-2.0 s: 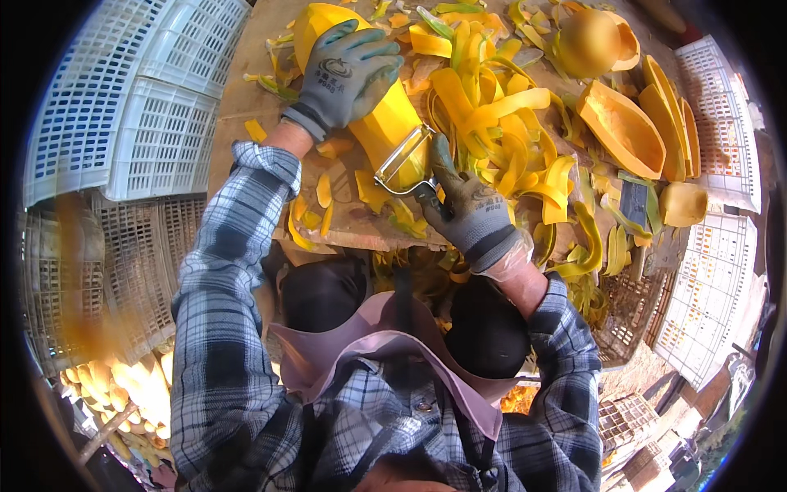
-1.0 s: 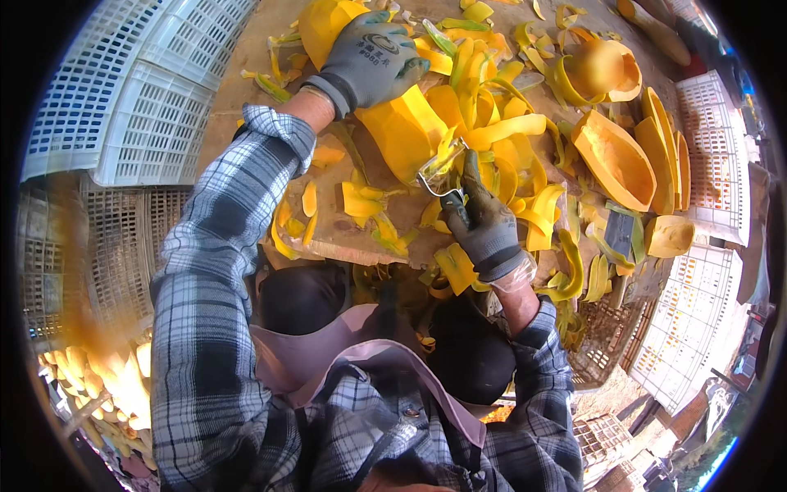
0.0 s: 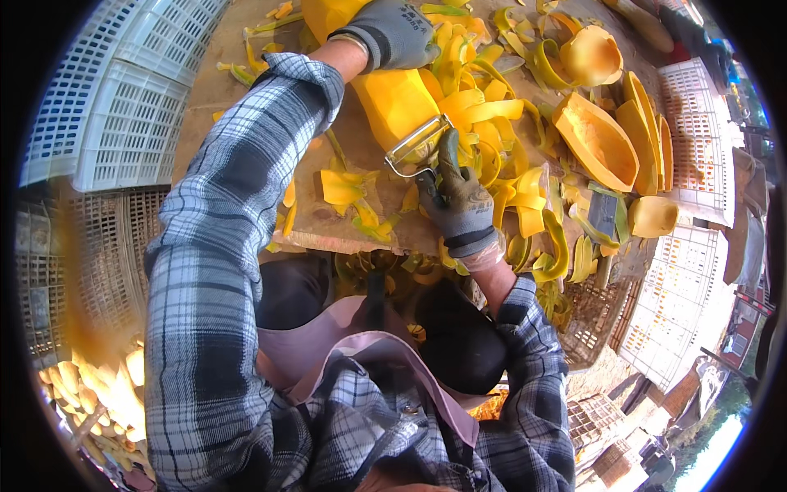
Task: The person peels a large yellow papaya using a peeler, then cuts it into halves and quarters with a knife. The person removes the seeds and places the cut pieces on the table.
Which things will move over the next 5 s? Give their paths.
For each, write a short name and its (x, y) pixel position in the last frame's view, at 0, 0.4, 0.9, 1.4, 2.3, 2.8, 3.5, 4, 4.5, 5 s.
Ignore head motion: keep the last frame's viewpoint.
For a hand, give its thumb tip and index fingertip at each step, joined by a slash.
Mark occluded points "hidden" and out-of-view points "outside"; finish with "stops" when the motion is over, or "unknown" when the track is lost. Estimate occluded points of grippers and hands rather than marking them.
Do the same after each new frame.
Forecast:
large peeled yellow papaya: (375, 71) (378, 72) (380, 69) (380, 71) (331, 85) (326, 84) (293, 82) (302, 88) (314, 81) (390, 74)
metal Y-shaped peeler: (419, 150) (426, 174) (425, 163) (433, 169) (406, 181) (395, 184) (428, 147) (408, 121) (358, 81) (497, 42)
left hand: (429, 54)/(406, 46) (428, 51)/(414, 42) (431, 45)/(412, 38) (433, 46)/(417, 41) (353, 48)/(356, 35) (347, 53)/(354, 38) (311, 83)/(269, 51) (321, 103)/(258, 72) (351, 134)/(284, 72) (379, 166)/(362, 73)
right hand: (423, 189)/(445, 143) (431, 204)/(455, 153) (427, 199)/(453, 148) (432, 207)/(465, 156) (412, 206)/(429, 157) (409, 207)/(426, 156) (421, 175)/(449, 127) (399, 137)/(407, 121) (367, 87)/(372, 95) (490, 55)/(481, 64)

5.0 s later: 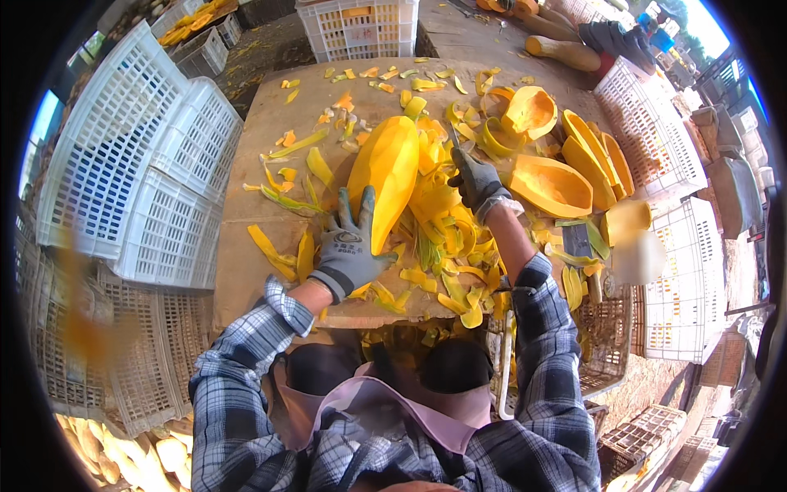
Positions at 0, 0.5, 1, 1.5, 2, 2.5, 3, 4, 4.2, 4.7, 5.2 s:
large peeled yellow papaya: (382, 184) (380, 173) (388, 178) (403, 175) (385, 176) (367, 184) (377, 198) (415, 189) (481, 241) (489, 245) (452, 245)
metal Y-shaped peeler: (454, 138) (409, 203) (414, 138) (315, 155) (293, 193) stops
dark cleaver knife: (577, 242) (577, 242) (577, 242) (577, 242) (577, 242) (577, 242) (577, 242) (572, 277) (620, 288) (599, 301) (569, 248)
heap of yellow-green peels: (449, 221) (449, 221) (449, 221) (449, 221) (449, 221) (451, 225) (512, 292) (531, 346) stops
left hand: (388, 256)/(363, 186) (386, 235)/(364, 168) (379, 238)/(371, 176) (386, 232)/(383, 199) (377, 233)/(370, 175) (396, 244)/(388, 189) (485, 320)/(496, 265) (407, 220)/(386, 152) (461, 271)/(471, 201) (437, 274)/(467, 214) (394, 276)/(422, 214)
right hand: (451, 150)/(448, 158) (415, 192)/(423, 207) (412, 155)/(420, 159) (317, 181)/(325, 155) (385, 192)/(387, 165) (408, 160)/(416, 146) (505, 268)/(506, 247) (565, 305)/(571, 287) (589, 328)/(601, 307) (582, 331)/(584, 319) (554, 293)/(553, 284)

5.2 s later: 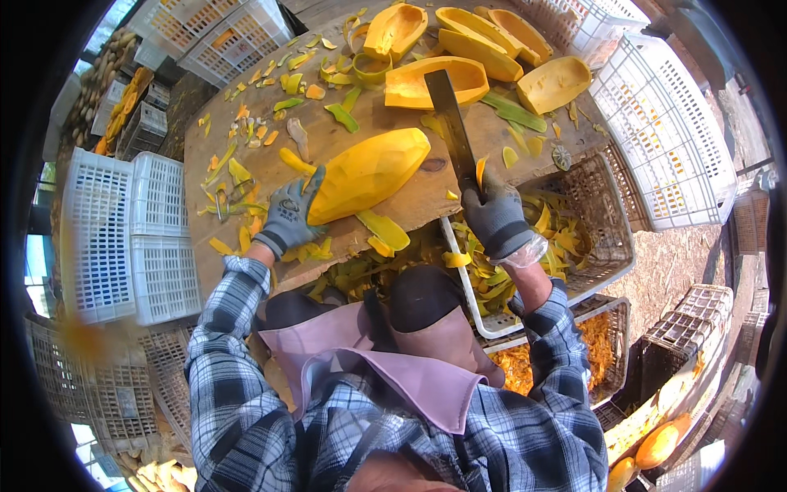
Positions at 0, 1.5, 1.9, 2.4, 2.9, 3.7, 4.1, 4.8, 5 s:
large peeled yellow papaya: (359, 180) (355, 182) (362, 179) (360, 182) (352, 173) (340, 149) (325, 142) (310, 140) (310, 131)
dark cleaver knife: (453, 129) (422, 157) (423, 127) (436, 164) (438, 158) (404, 123) (405, 121) (363, 93) (350, 73)
left hand: (327, 228)/(323, 166) (319, 229)/(312, 172) (321, 228)/(315, 174) (323, 232)/(314, 175) (313, 218)/(314, 165) (311, 206)/(296, 152) (305, 190)/(294, 140) (290, 186)/(284, 144) (295, 175)/(290, 143)
right hand: (466, 182)/(468, 174) (463, 201)/(459, 184) (443, 166)/(450, 173) (440, 215)/(447, 199) (443, 189)/(438, 200) (425, 170)/(429, 160) (410, 159)/(416, 162) (381, 140)/(386, 136) (377, 122)/(376, 119)

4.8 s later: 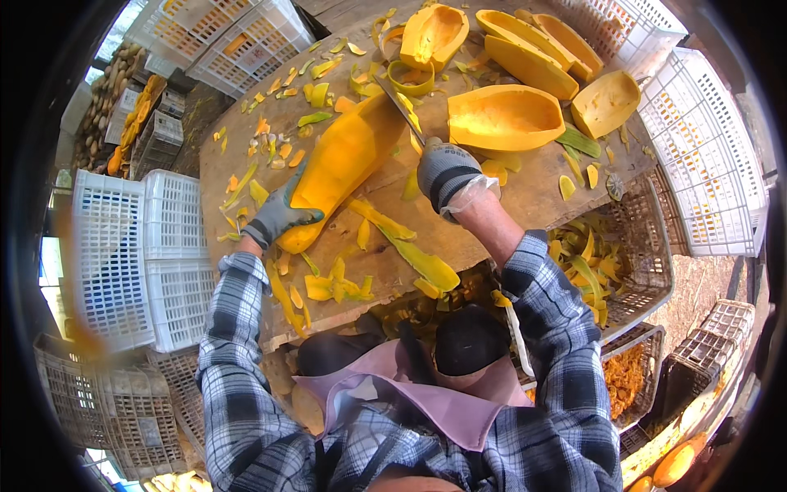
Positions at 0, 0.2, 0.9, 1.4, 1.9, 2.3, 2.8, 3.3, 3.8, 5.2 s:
large peeled yellow papaya: (341, 164) (341, 153) (330, 152) (342, 151) (341, 160) (362, 162) (396, 156) (415, 195) (393, 215) (390, 223)
dark cleaver knife: (401, 111) (384, 87) (394, 96) (378, 62) (470, 146) (523, 142) (574, 169) (542, 203) (513, 202) (520, 194)
hollowed orange papaya half: (505, 118) (505, 118) (505, 118) (510, 114) (518, 137) (538, 108) (526, 113) stops
left hand: (320, 216)/(310, 167) (324, 204)/(316, 165) (321, 215)/(290, 162) (330, 218)/(296, 163) (367, 208)/(310, 177) (356, 201)/(340, 164) (411, 187)/(435, 149) (457, 212)/(452, 156) (432, 236)/(427, 174) (416, 250)/(397, 184)
right hand: (424, 167)/(428, 161) (418, 146)/(417, 141) (404, 146)/(414, 142) (413, 111)/(419, 112) (479, 186)/(481, 194) (533, 175)/(534, 181) (556, 247)/(557, 233) (545, 268)/(543, 259) (523, 266)/(523, 260) (550, 248)/(546, 220)

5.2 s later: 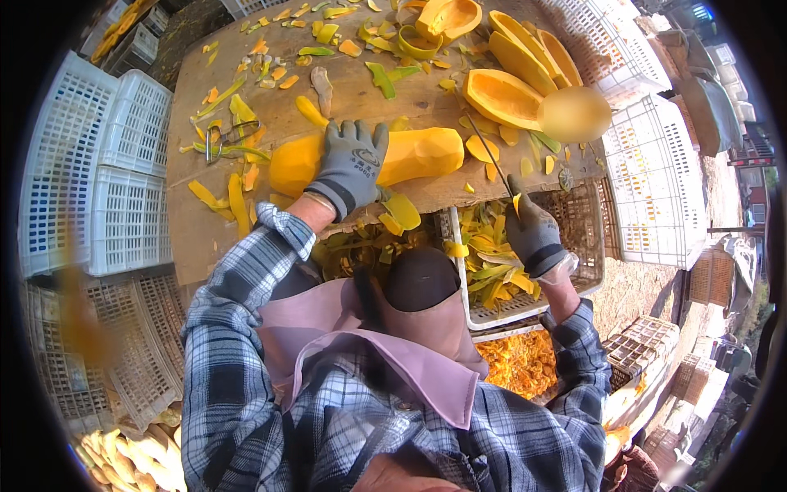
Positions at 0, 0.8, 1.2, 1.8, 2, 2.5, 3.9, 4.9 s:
large peeled yellow papaya: (366, 159) (367, 166) (370, 166) (372, 154) (366, 130) (371, 103) (350, 156) (324, 144)
dark cleaver knife: (491, 157) (446, 164) (436, 145) (537, 174) (531, 208) (511, 183) (412, 74) (420, 74)
left hand: (385, 189)/(382, 125) (391, 182)/(384, 128) (393, 185)/(386, 128) (390, 183)/(388, 126) (388, 147)/(387, 97) (406, 130)/(406, 88) (390, 147)/(366, 85) (358, 135)/(338, 78)
right hand: (509, 207)/(509, 184) (494, 196)/(493, 177) (473, 173)/(471, 158) (528, 214)/(524, 219) (523, 249)/(519, 250) (492, 229)/(496, 218) (412, 115)/(413, 101) (411, 126)/(420, 104)

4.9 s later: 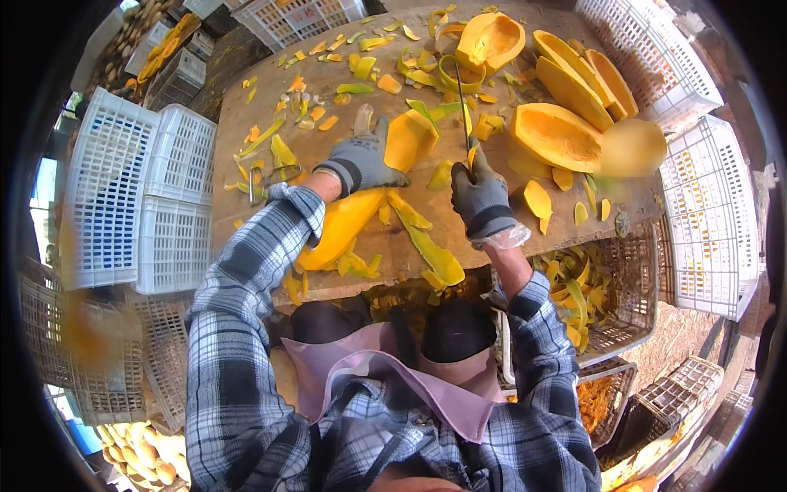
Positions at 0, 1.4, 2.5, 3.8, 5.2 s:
large peeled yellow papaya: (366, 191) (358, 199) (369, 189) (371, 186) (384, 193)
dark cleaver knife: (464, 113) (408, 142) (487, 124) (471, 157) (575, 262)
round papaya end slice: (537, 199) (537, 199) (537, 199) (537, 199) (607, 251)
left hand: (401, 182)/(378, 118) (381, 211)/(342, 150) (378, 221)/(349, 154) (351, 226)/(339, 157) (358, 235)/(356, 171)
right hand: (456, 173)/(465, 147) (445, 194)/(444, 166) (491, 170)/(493, 170) (456, 205)/(456, 196) (547, 279)/(542, 282)

